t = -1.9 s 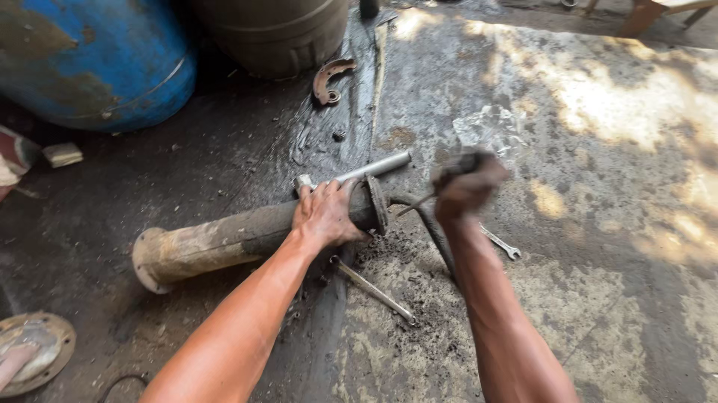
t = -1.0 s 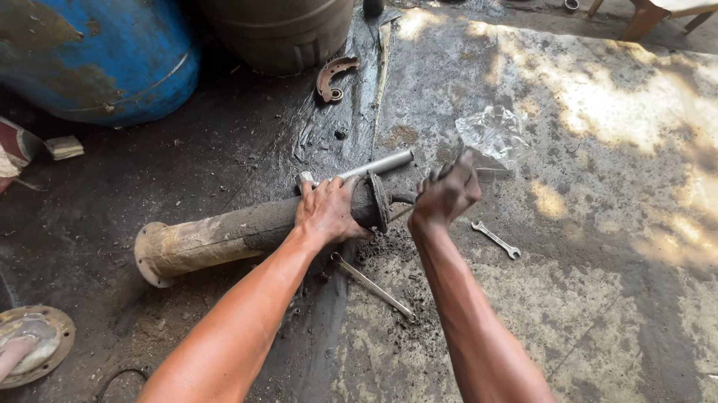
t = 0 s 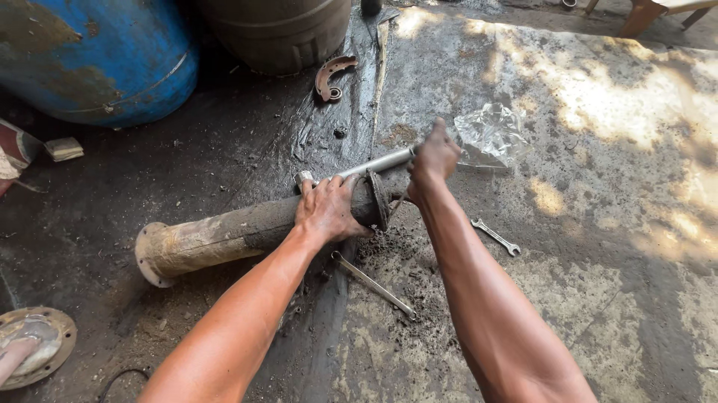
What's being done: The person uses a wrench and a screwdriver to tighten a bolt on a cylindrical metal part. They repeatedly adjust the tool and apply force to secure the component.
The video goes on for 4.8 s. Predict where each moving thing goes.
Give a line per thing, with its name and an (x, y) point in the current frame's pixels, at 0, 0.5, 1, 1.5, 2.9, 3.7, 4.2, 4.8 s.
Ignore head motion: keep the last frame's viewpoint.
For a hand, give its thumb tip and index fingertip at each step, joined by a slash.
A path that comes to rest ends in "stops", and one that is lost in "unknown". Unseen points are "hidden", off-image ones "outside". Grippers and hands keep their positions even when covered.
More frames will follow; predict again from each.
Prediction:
green-handled screwdriver: (401, 201) (413, 212) (412, 208) (425, 226) (432, 208) (460, 247) stops
short open-end wrench: (496, 236) (496, 236) (496, 236) (496, 236) (496, 236) (496, 236) (464, 231) (431, 229)
right hand: (441, 120)/(426, 139) (455, 170)/(450, 195) (460, 161)/(451, 186) (482, 211)/(477, 220) (491, 175)/(476, 187) (507, 245)/(503, 242) (479, 225)/(476, 226) (401, 233)/(398, 240)

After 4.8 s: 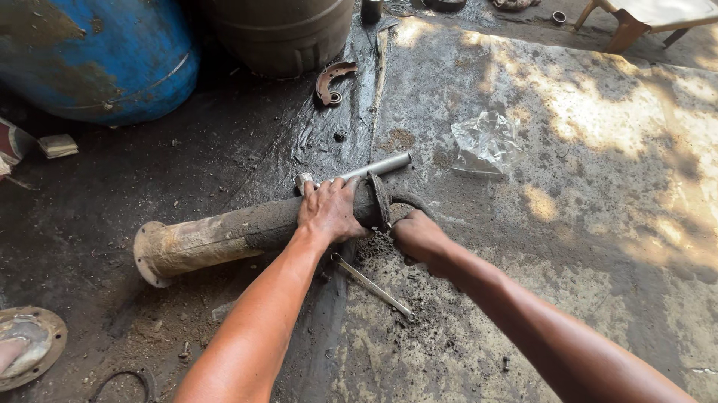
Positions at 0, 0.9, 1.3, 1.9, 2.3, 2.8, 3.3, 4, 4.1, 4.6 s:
short open-end wrench: (434, 230) (382, 226) (383, 226) (381, 220) (381, 215) (384, 214) (380, 215) (382, 228) (385, 231) (383, 256)
right hand: (399, 236)/(395, 243) (392, 245)/(389, 233) (392, 239)/(389, 236) (395, 238)/(390, 226) (391, 236)/(394, 238) (394, 235)/(391, 231) (391, 233)/(401, 223) (387, 242)/(391, 240) (389, 243)/(393, 239) (390, 250)/(384, 259)

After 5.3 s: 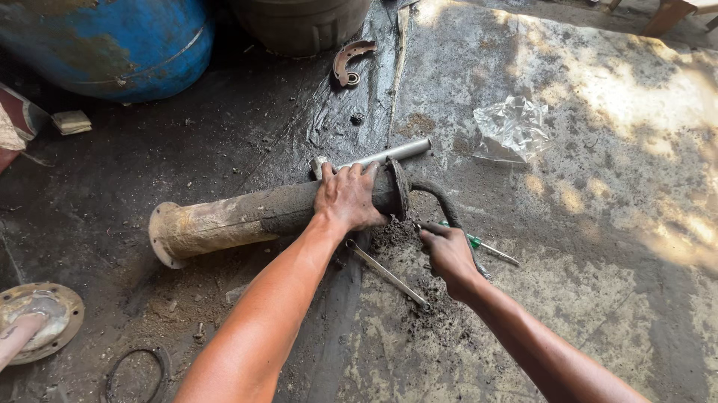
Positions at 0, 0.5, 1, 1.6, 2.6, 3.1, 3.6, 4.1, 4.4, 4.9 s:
short open-end wrench: (421, 229) hidden hidden (410, 222) (407, 225) (417, 234) (415, 226) (412, 223) (407, 226) (407, 219)
right hand: (425, 235)/(422, 225) (406, 212)/(407, 226) (412, 210)/(407, 219) (415, 226)/(410, 220) (411, 223)/(411, 226) (414, 230)/(421, 218) (413, 229)/(416, 220) (415, 230)/(409, 227) (412, 228)/(407, 226) (416, 225)/(415, 228)

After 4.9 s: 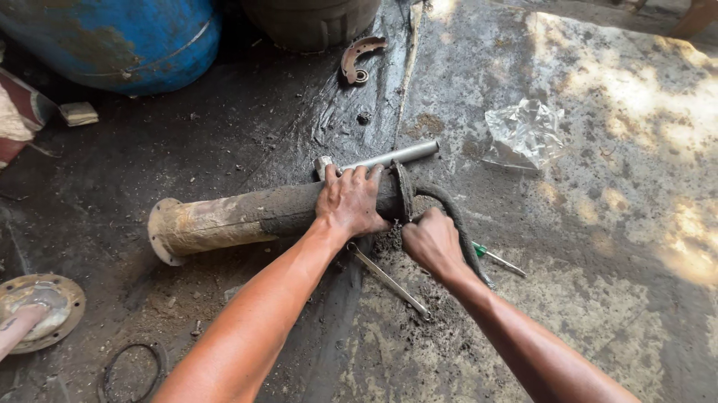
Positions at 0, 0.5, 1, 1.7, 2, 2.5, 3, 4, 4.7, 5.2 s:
short open-end wrench: (411, 223) (420, 227) (428, 231) (422, 227) (418, 226) (413, 223) (410, 227) (420, 235) stops
long ring wrench: (389, 281) (389, 281) (389, 281) (389, 281) (389, 281) (389, 281) (389, 281) (389, 281) (389, 296) (362, 258)
left hand: (385, 228)/(374, 163) (387, 226)/(375, 161) (385, 230)/(375, 164) (387, 230)/(374, 163) (385, 230)/(373, 162) (384, 228)/(374, 164) (380, 229)/(373, 163) (385, 231)/(374, 165) (369, 287)/(371, 281) (359, 275)/(360, 261)
right hand: (420, 229)/(418, 233) (403, 218)/(409, 231) (430, 227)/(427, 239) (420, 231)/(413, 233) (422, 221)/(418, 234) (418, 236)/(411, 239) (419, 238)/(410, 225) (416, 239)/(424, 261) (433, 248)/(438, 260) (422, 246)/(435, 263)

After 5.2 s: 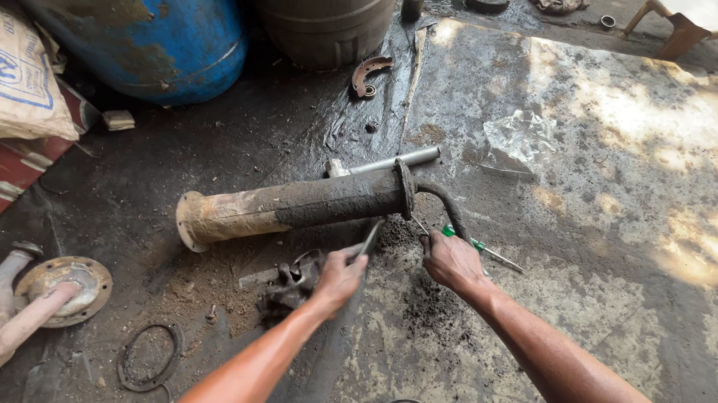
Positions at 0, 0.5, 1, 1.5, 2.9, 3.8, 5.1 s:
short open-end wrench: (423, 228) (425, 230) (418, 223) (417, 224) (409, 219) (413, 226) hidden
long ring wrench: (367, 246) (399, 269) (434, 257) (407, 273) (410, 274) (404, 274) (403, 270)
left hand: (363, 261)/(365, 250) (403, 255)/(406, 260) (422, 234)/(414, 236) (406, 235)/(411, 240) (406, 235)/(413, 239) (407, 237)/(407, 246) (405, 233)/(409, 232)
right hand: (422, 236)/(434, 254) (424, 241)/(435, 255) (427, 241)/(434, 250) (417, 232)/(423, 238) (420, 223)/(419, 220) (408, 239)/(420, 224) (426, 210)/(429, 217)

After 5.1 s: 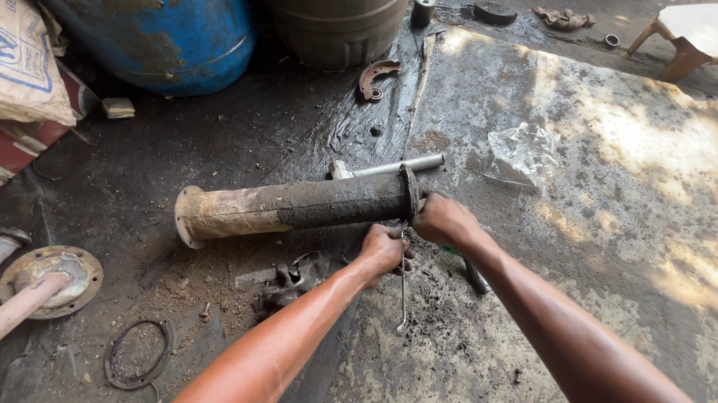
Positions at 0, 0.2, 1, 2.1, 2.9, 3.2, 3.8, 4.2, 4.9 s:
long ring wrench: (404, 280) (404, 281) (401, 284) (403, 285) (406, 258) (402, 250) (406, 286) (407, 285) (404, 269)
left hand: (408, 242)/(411, 242) (407, 242)/(412, 246) (403, 245)/(408, 250) (406, 247)/(409, 248) (403, 228)/(408, 240) (406, 223)/(410, 229) (408, 245)/(411, 245) (411, 246)/(409, 244) (405, 232)/(411, 242)
right hand: (429, 220)/(432, 228) (428, 231)/(427, 237) (423, 231)/(418, 230) (420, 242)/(415, 233) (422, 237)/(420, 242) (425, 246)/(428, 237) (424, 239)/(427, 230) (407, 212)/(420, 226) (424, 239)/(425, 256)

